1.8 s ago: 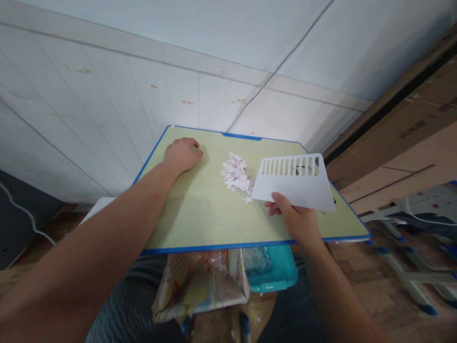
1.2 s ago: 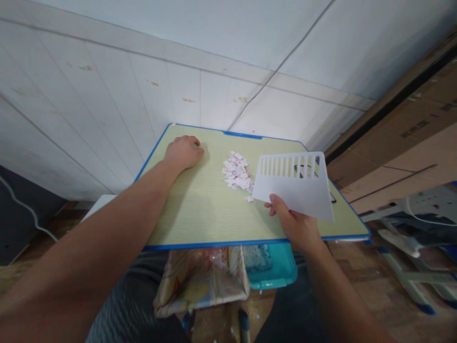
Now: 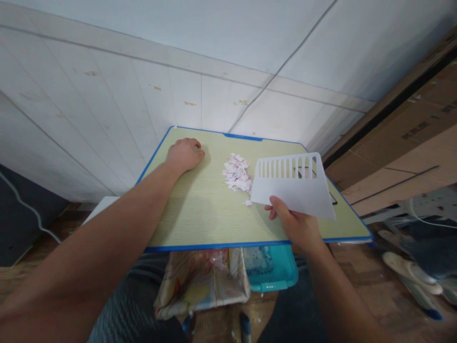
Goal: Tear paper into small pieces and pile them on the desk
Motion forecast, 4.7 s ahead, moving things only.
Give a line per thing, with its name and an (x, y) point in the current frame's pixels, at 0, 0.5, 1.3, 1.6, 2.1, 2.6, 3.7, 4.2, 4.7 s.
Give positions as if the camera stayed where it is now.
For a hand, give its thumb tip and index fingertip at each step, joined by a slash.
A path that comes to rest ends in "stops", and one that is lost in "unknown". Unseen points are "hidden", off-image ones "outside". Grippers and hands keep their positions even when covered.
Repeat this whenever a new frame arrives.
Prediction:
left hand: (200, 152)/(199, 148) (200, 152)/(199, 148) (200, 152)/(199, 149) (200, 152)/(199, 148) (200, 151)/(199, 148) (200, 152)/(198, 148) (249, 199)/(253, 199) (247, 200)/(252, 202) (246, 199)/(251, 203)
right hand: (271, 195)/(276, 217) (277, 199)/(276, 219) (277, 197)/(276, 213) (277, 196)/(276, 210) (276, 192)/(277, 203) stops

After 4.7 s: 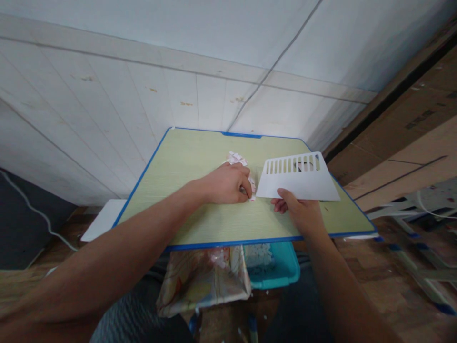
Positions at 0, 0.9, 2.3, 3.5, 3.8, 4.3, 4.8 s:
left hand: (245, 197)/(250, 200) (245, 197)/(249, 201) (243, 195)/(248, 199) (244, 196)/(250, 198) (243, 194)/(248, 195) (238, 169)/(240, 166) (227, 157)/(229, 155)

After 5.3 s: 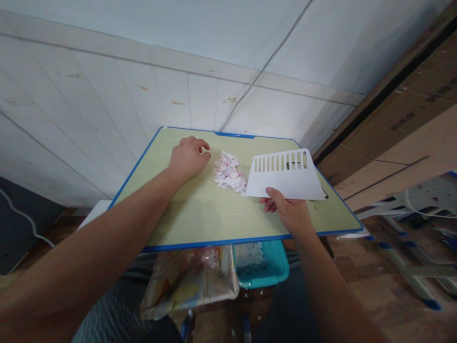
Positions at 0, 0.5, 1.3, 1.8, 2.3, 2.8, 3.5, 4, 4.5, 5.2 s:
left hand: (207, 154)/(208, 151) (197, 156)/(200, 150) (197, 156)/(201, 154) (196, 157)/(201, 155) (194, 159)/(200, 157) (195, 158)/(200, 156) (195, 156)/(200, 155) (195, 156)/(200, 154) (196, 145)/(199, 140) (197, 153)/(200, 151)

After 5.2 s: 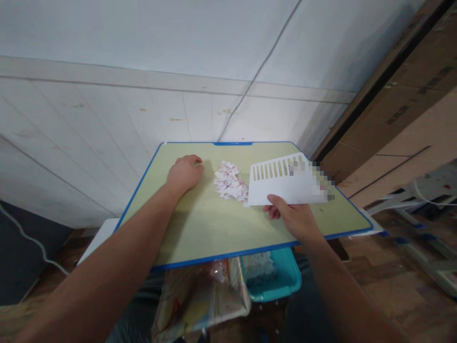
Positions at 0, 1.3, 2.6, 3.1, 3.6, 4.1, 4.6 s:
white slotted plastic scraper: (285, 182) (282, 183) (281, 193) (281, 193) (284, 192) (283, 191) (285, 195)
small white paper scrap: (246, 205) (246, 205) (243, 216) (244, 216) (244, 216) (244, 216) (247, 220)
right hand: (266, 195)/(265, 211) (264, 195)/(263, 211) (268, 206)/(270, 228) (267, 207)/(269, 227) (269, 205)/(268, 223) (267, 207)/(271, 226) (267, 210)/(273, 230)

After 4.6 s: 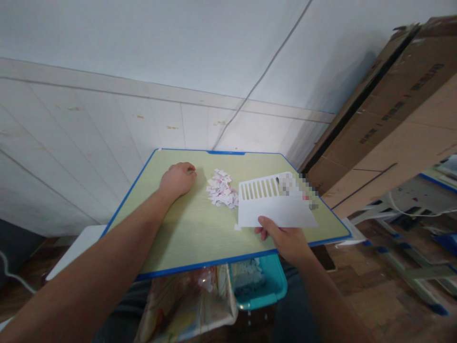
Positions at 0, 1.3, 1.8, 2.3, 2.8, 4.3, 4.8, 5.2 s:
white slotted plastic scraper: (273, 203) (285, 210) (283, 210) (277, 212) (276, 214) (301, 200) (272, 186) (279, 191)
small white paper scrap: (237, 228) (248, 243) (249, 243) (246, 243) (249, 249) hidden hidden hidden
left hand: (192, 172)/(194, 171) (192, 172)/(194, 172) (191, 179)/(194, 177) (189, 180)/(191, 179) stops
right hand: (257, 217)/(262, 237) (270, 223)/(275, 240) (266, 223)/(273, 235) (264, 224)/(271, 242) (268, 230)/(274, 245) (287, 207)/(287, 214) (258, 194)/(259, 201) (263, 200)/(264, 212)

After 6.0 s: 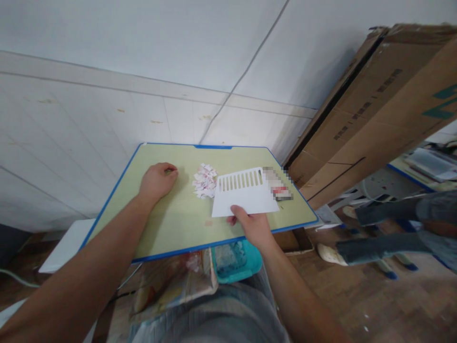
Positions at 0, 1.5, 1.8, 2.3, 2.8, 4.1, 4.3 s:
white slotted plastic scraper: (244, 193) (228, 208) (228, 207) (231, 208) (226, 212) (253, 183) (247, 182)
right hand: (230, 206)/(231, 218) (215, 220)/(219, 232) (215, 220)/(218, 230) (218, 222)/(220, 237) (212, 230)/(217, 244) (239, 190)/(240, 200) (233, 190)/(234, 200)

